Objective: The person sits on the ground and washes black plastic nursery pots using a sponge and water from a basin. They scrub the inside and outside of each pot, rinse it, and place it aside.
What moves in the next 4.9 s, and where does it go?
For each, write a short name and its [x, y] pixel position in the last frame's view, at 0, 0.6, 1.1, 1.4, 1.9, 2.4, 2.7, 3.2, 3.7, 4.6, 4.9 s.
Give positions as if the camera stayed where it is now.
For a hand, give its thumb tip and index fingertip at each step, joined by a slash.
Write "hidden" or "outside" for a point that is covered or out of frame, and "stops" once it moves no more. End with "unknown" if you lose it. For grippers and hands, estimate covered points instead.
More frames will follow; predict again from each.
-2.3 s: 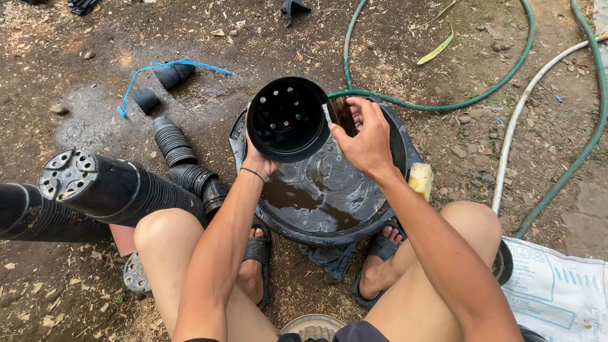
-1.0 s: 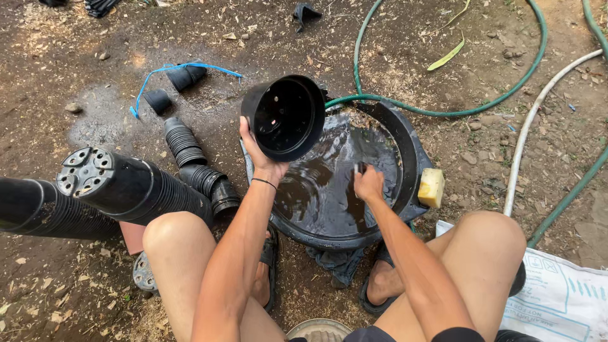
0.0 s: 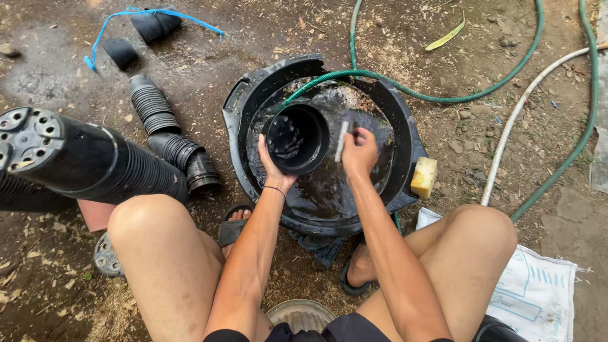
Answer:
black plastic nursery pot: [296, 139] [304, 137] [294, 153] [303, 147] [310, 128] [292, 129] [292, 129] [297, 129] [316, 131] [336, 132] [322, 128]
scrub brush with white bristles: [346, 142] [359, 146] [358, 173] [360, 156] [355, 142] [363, 180] [359, 162] [352, 128] [325, 129] [330, 146] [318, 144]
left hand: [259, 133]/[287, 123] [273, 122]/[291, 119] [307, 172]/[271, 136] [318, 159]/[281, 126] [320, 151]/[285, 111] [265, 119]/[275, 115] [251, 122]/[286, 112] [254, 123]/[291, 112] [278, 124]/[310, 118] [295, 128]/[326, 127] [277, 125]/[316, 118]
right hand: [346, 135]/[359, 130] [358, 138]/[371, 135] [359, 162]/[366, 163] [361, 145]/[367, 144] [345, 158]/[346, 130] [348, 181]/[360, 172] [326, 166]/[330, 173] [344, 133]/[358, 122] [323, 143]/[336, 116] [322, 139]/[325, 134] [334, 128]/[345, 131]

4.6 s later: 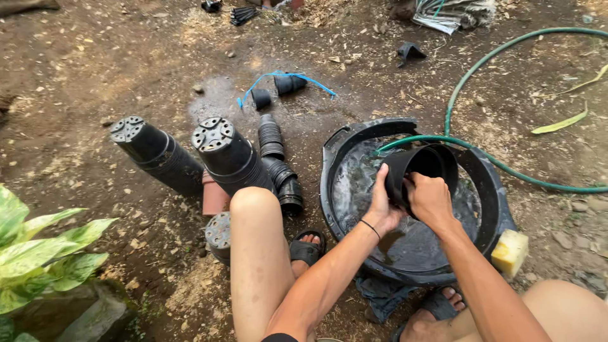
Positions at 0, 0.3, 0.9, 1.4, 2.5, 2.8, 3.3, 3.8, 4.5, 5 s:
black plastic nursery pot: [419, 178] [407, 171] [411, 170] [376, 171] [377, 180] [387, 186] [392, 194] [373, 201] [375, 203] [397, 176]
scrub brush with white bristles: [410, 188] [400, 182] [404, 180] [372, 182] hidden hidden hidden [434, 189] [438, 186] [449, 179]
left hand: [383, 166]/[410, 172] [368, 160]/[402, 163] [373, 158]/[403, 161] [344, 161]/[373, 162] [349, 167]/[375, 170] [360, 170]/[383, 176] [374, 175]/[374, 186] [371, 181]/[342, 199] [391, 203]/[354, 177] [384, 172]/[368, 158]
right hand: [405, 179]/[408, 177] [418, 171]/[428, 177] [423, 164]/[447, 179] [416, 232]/[442, 228] [428, 199]/[429, 194] [394, 184]/[398, 176] [386, 205]/[391, 188] [436, 208]/[453, 187] [441, 208]/[454, 181] [428, 177]/[433, 179]

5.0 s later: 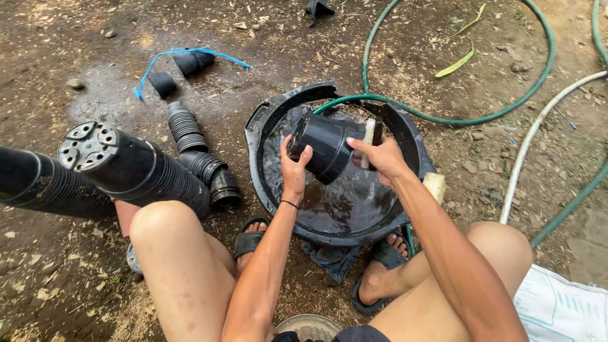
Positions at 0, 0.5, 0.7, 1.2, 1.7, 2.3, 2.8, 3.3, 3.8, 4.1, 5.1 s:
black plastic nursery pot: [323, 147] [330, 141] [332, 142] [336, 142] [343, 137] [330, 181] [324, 189] [321, 145] [308, 158] [315, 157] [327, 165]
scrub brush with white bristles: [371, 141] [374, 144] [374, 145] [376, 145] [388, 139] [356, 190] [351, 175] [363, 158] [364, 185] [387, 203] [403, 207]
left hand: [309, 147]/[292, 134] [345, 163]/[310, 124] [348, 167]/[311, 126] [350, 174]/[306, 125] [319, 145]/[315, 131] [335, 193]/[319, 171] [321, 173]/[317, 170] [292, 152]/[310, 149] [284, 156]/[296, 151] [289, 156]/[300, 150] [302, 162]/[313, 158]
right hand: [352, 143]/[357, 143] [363, 145]/[364, 143] [363, 146]/[364, 143] [366, 142]/[365, 141] [371, 140]/[372, 134] [341, 189]/[365, 191] [337, 176]/[355, 171] [347, 156]/[354, 152] [359, 188]/[376, 186] [388, 198]/[405, 201] [418, 209]/[445, 208]

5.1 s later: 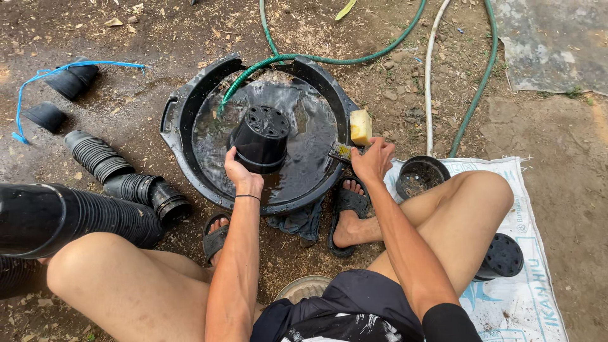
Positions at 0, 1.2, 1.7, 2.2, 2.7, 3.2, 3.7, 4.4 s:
black plastic nursery pot: [259, 139] [388, 16] [502, 248] [486, 244] stops
scrub brush with white bristles: [343, 152] hidden [341, 156] [347, 155] [354, 154] [351, 150] [340, 154] [326, 161]
short stack of dirty black pots: [90, 307] [90, 307] [90, 307] [90, 307] [90, 307] [90, 307] [118, 297] [121, 296]
left hand: [231, 144]/[241, 137] [216, 107]/[202, 93] unknown
right hand: [353, 148]/[375, 138] [388, 23]/[420, 3] [484, 246]/[546, 244] [473, 166]/[510, 154] [341, 146]/[339, 123] [351, 161]/[347, 138] [344, 167]/[344, 145] [332, 170]/[330, 149]

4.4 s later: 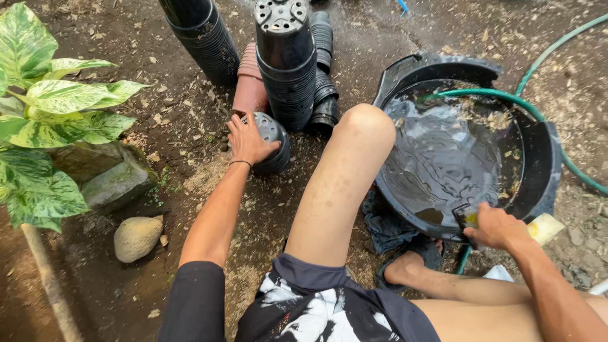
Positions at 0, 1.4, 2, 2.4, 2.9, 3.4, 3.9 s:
scrub brush with white bristles: [467, 219] [471, 227] [482, 239] stops
short stack of dirty black pots: [265, 143] outside [490, 139] [495, 151] [479, 148] [475, 166] [457, 176]
left hand: [276, 145]/[246, 113] [356, 25]/outside [461, 118]/[446, 84] [473, 136]/[471, 102] [454, 133]/[452, 105] [445, 129]/[458, 117] [454, 153]/[446, 132]
right hand: [466, 231]/[484, 215] [468, 249]/[492, 232] [543, 166]/[514, 151] [535, 160]/[515, 162] [532, 161]/[502, 165] [514, 184]/[491, 189] [479, 191]/[475, 207]

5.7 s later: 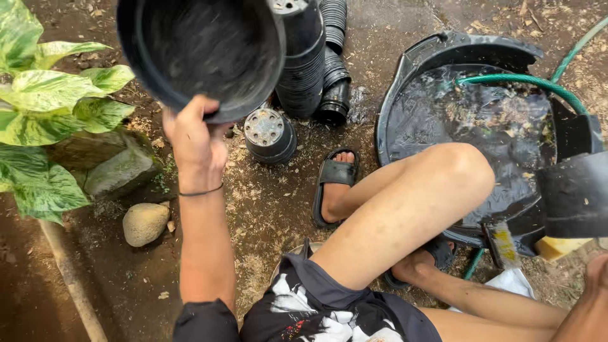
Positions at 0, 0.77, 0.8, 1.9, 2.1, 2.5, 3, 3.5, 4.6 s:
scrub brush with white bristles: [501, 243] [501, 243] [501, 243] [490, 231] [483, 229] [478, 216] [503, 189] [519, 170] [493, 162]
short stack of dirty black pots: [201, 49] [272, 127] [272, 127] [272, 127] [272, 127] [272, 127] hidden hidden hidden
black plastic nursery pot: [576, 195] [579, 196] [579, 195] [462, 148] [462, 149] [439, 153] [452, 152] [474, 153] [470, 138]
left hand: [209, 106]/[196, 88] [280, 171]/[273, 152] [281, 174]/[271, 154] [460, 167]/[441, 115] [440, 176]/[451, 129] [436, 175]/[447, 134] [454, 146]/[428, 122] [471, 153]/[440, 135] [470, 142]/[460, 122]
right hand: [604, 220]/[597, 238] [605, 215]/[594, 230] outside/[597, 228] [477, 253]/[518, 233] [480, 246]/[508, 231] [476, 222]/[510, 214] [492, 190]/[516, 189] [493, 167]/[522, 152] [495, 164]/[514, 158]

